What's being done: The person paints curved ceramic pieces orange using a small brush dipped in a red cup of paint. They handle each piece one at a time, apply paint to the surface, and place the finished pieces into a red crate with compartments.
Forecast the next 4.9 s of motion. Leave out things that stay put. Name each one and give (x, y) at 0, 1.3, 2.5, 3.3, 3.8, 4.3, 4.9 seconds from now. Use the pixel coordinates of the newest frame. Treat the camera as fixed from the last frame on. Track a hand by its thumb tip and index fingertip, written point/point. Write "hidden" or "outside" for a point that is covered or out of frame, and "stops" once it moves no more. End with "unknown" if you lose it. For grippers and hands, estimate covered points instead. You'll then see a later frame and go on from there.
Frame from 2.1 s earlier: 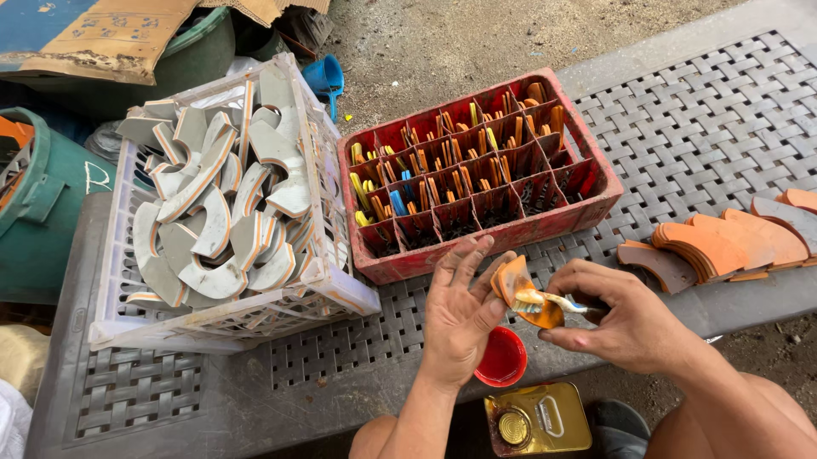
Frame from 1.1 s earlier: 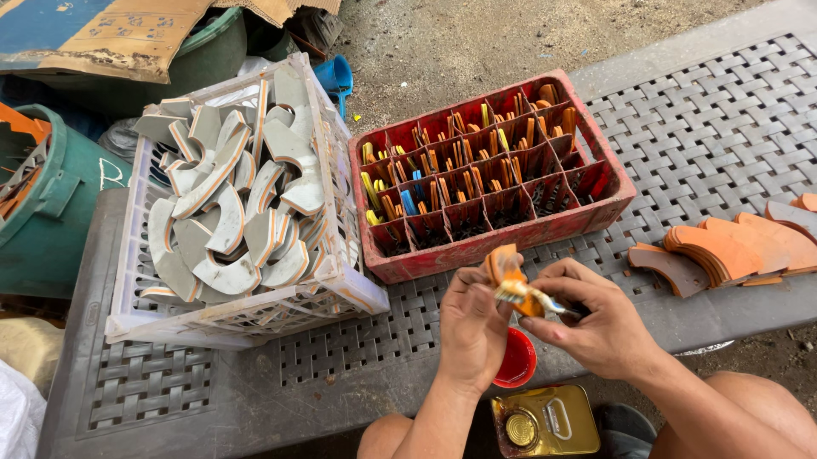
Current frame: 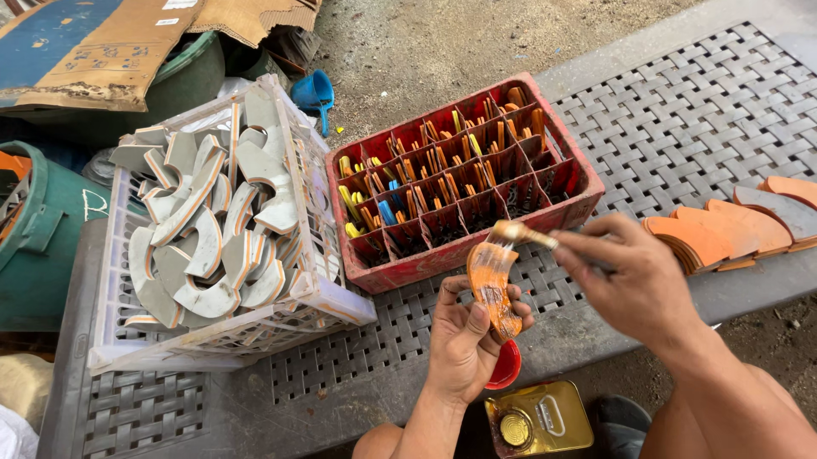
white and blue toothbrush: (549, 242) (545, 262) (539, 281) (563, 246) (522, 269) (549, 252) (570, 111)
dark-stained curved orange piece pair: (492, 288) (489, 272) (500, 281) (483, 275) (456, 261) (452, 263) (520, 137)
left hand: (477, 309)/(480, 282) (492, 303)/(471, 269) (495, 308)/(474, 281) (486, 305)/(460, 280) (452, 282)/(452, 264) (446, 274)/(452, 252) (486, 275)/(491, 264)
right hand: (563, 263)/(560, 242) (560, 276)/(557, 255) (555, 289)/(551, 267) (573, 261)/(577, 244) (485, 305)/(497, 289) (485, 277)/(489, 255) (546, 139)/(546, 121)

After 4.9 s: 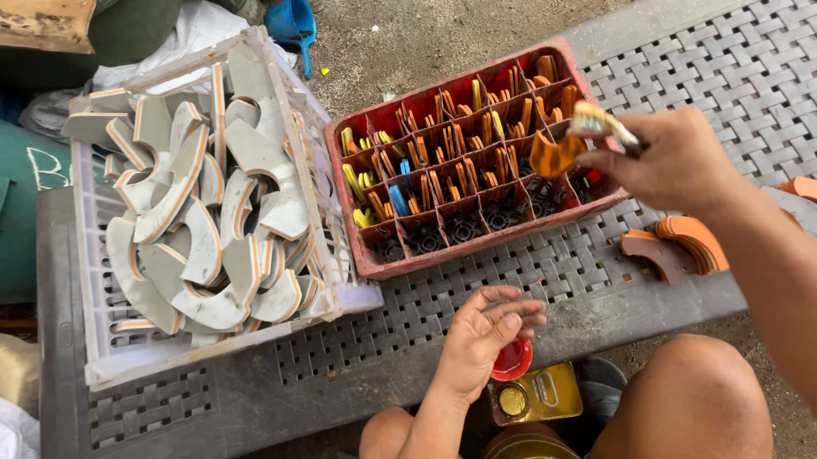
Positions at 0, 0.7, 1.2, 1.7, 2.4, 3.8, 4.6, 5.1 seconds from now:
white and blue toothbrush: (619, 133) (551, 69) (526, 146) (523, 155) (527, 151) (521, 145) (613, 140) (613, 247)
dark-stained curved orange piece pair: (557, 154) (545, 138) hidden hidden hidden hidden hidden hidden
curved orange piece pair with brown face: (657, 254) (657, 254) (657, 254) (657, 254) (657, 254) (657, 254) (657, 254) (612, 271)
left hand: (516, 315)/(517, 294) (511, 310)/(514, 304) (514, 311)/(516, 307) (518, 314)/(518, 310) (519, 320)/(520, 314) (532, 331)/(528, 323) (528, 334)/(523, 324) (518, 328)/(514, 318)
right hand: (587, 162)/(588, 139) (554, 118)/(544, 96) (547, 162)/(546, 146) (548, 167)/(542, 154) (559, 164)/(550, 154) (538, 168)/(541, 153) (602, 186)/(609, 169) (645, 265)/(632, 247)

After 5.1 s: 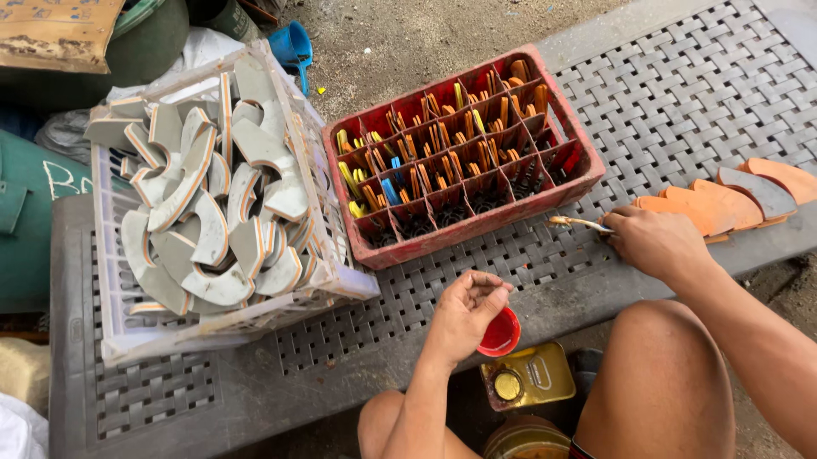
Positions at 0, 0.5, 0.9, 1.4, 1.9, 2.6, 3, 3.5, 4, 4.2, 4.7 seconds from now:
white and blue toothbrush: (590, 224) (598, 226) (555, 235) (578, 221) (564, 251) (549, 265) (536, 332) (532, 345) (525, 368) (526, 380) (560, 305)
curved orange piece pair with brown face: (589, 243) (548, 273) (513, 299) (505, 276) (523, 297) (513, 319) (424, 316) (437, 312) (445, 311) (443, 311) (458, 320)
left hand: (503, 291)/(500, 285) (489, 293)/(485, 286) (496, 302)/(515, 293) (488, 301)/(481, 280) (526, 335)/(507, 310) (519, 370)/(501, 346) (444, 339)/(424, 325) (457, 336)/(438, 324) (465, 336)/(447, 322) (462, 337)/(443, 323) (447, 343)/(448, 307)
right hand: (619, 238)/(607, 223) (618, 252)/(615, 232) (528, 294)/(531, 259) (538, 251)/(536, 236) (523, 288)/(519, 246) (522, 298)/(506, 262) (554, 343)/(540, 322) (554, 359)/(535, 338) (540, 379)/(532, 362) (551, 384)/(535, 373) (589, 328)/(579, 283)

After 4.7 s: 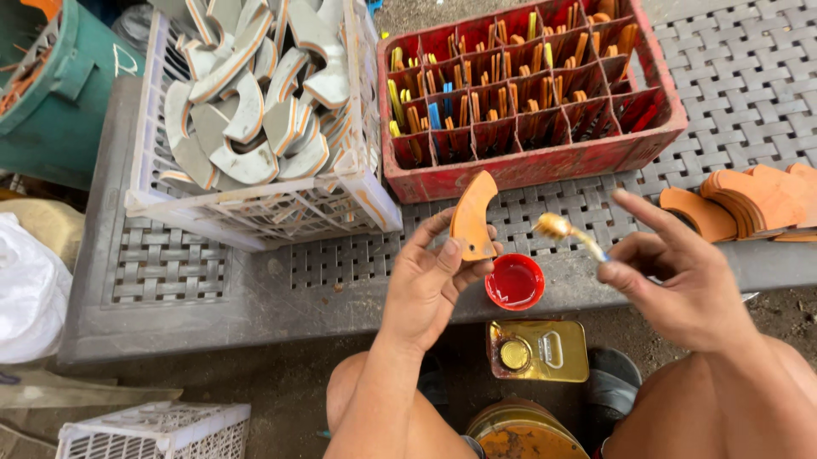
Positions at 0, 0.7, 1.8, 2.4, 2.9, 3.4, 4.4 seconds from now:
white and blue toothbrush: (587, 242) (532, 262) (560, 229) (552, 260) (596, 210) (548, 288) (598, 245)
curved orange piece pair with brown face: (471, 217) (500, 227) (514, 242) (510, 237) (517, 244) (520, 285) (509, 248)
left hand: (454, 243)/(464, 212) (479, 265)/(486, 226) (506, 281)/(492, 230) (503, 278)/(478, 224) (498, 283)/(492, 231) (485, 310)/(518, 243) (493, 261)/(533, 251)
right hand: (616, 269)/(615, 219) (551, 274)/(542, 244) (589, 253)/(576, 231) (576, 273)/(562, 250) (607, 233)/(603, 208) (564, 302)/(539, 265) (586, 273)/(587, 237)

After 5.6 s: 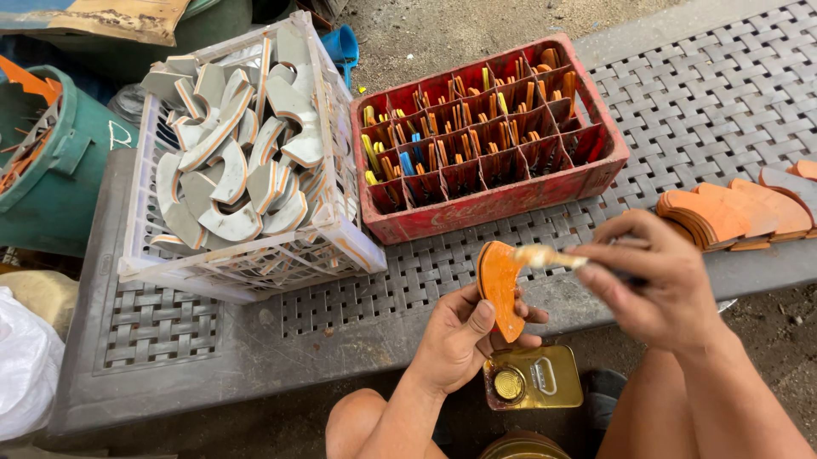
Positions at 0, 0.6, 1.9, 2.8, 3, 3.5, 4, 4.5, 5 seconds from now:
white and blue toothbrush: (572, 261) (543, 256) (560, 258) (565, 248) (551, 249) (546, 254) (582, 244) (613, 195) (561, 59)
curved orange piece pair with brown face: (498, 289) (481, 261) (509, 268) (484, 252) (484, 253) (486, 241) (470, 234) (484, 224) (544, 103)
left hand: (486, 302)/(516, 294) (481, 290)/(460, 259) (494, 297)/(484, 264) (479, 283)/(460, 252) (476, 287)/(460, 253) (482, 265)/(493, 243) (470, 250)/(493, 227) (482, 252)/(502, 203) (545, 256)/(549, 252)
right hand: (573, 268)/(568, 244) (563, 266)/(570, 243) (567, 266)/(569, 244) (571, 258)/(572, 237) (562, 262)/(563, 242) (492, 303)/(510, 285) (506, 268)/(517, 243) (530, 225)/(527, 203) (561, 91)/(555, 78)

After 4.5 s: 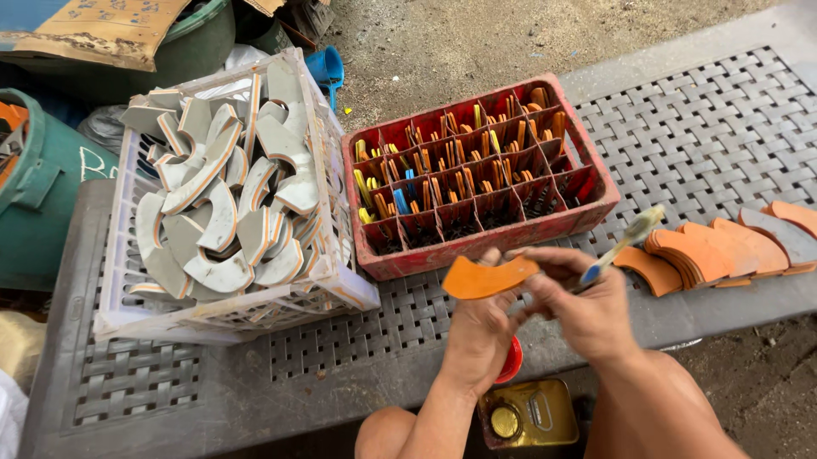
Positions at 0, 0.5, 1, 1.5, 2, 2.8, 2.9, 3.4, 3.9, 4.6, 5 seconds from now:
white and blue toothbrush: (615, 250) (557, 105) (533, 104) (514, 161) (511, 143) (606, 245) (606, 244) (683, 210) (559, 226) (579, 237) (591, 234)
curved orange piece pair with brown face: (488, 277) (541, 147) (545, 141) hidden hidden hidden hidden hidden hidden hidden hidden
curved orange piece pair: (650, 269) (650, 269) (650, 269) (650, 269) (650, 269) (622, 246) (623, 245) (618, 261) (494, 265) (529, 273) (538, 284)
left hand: (491, 315)/(505, 255) (548, 307)/(550, 299) (551, 306)/(552, 300) (553, 305)/(551, 300) (553, 306)/(550, 300) (547, 309)/(546, 298) (547, 310)/(545, 299) (531, 295)/(536, 288) (476, 282)/(474, 274) (518, 304)/(511, 285) (532, 330)/(521, 303)
right hand: (533, 277)/(529, 252) (558, 138)/(551, 123) (555, 135)/(550, 125) (558, 154)/(540, 154) (551, 146)/(539, 138) (633, 263)/(635, 253) (637, 265)/(637, 254) (607, 267)/(618, 245) (518, 252)/(517, 245) (532, 265)/(529, 227) (549, 265)/(531, 230)

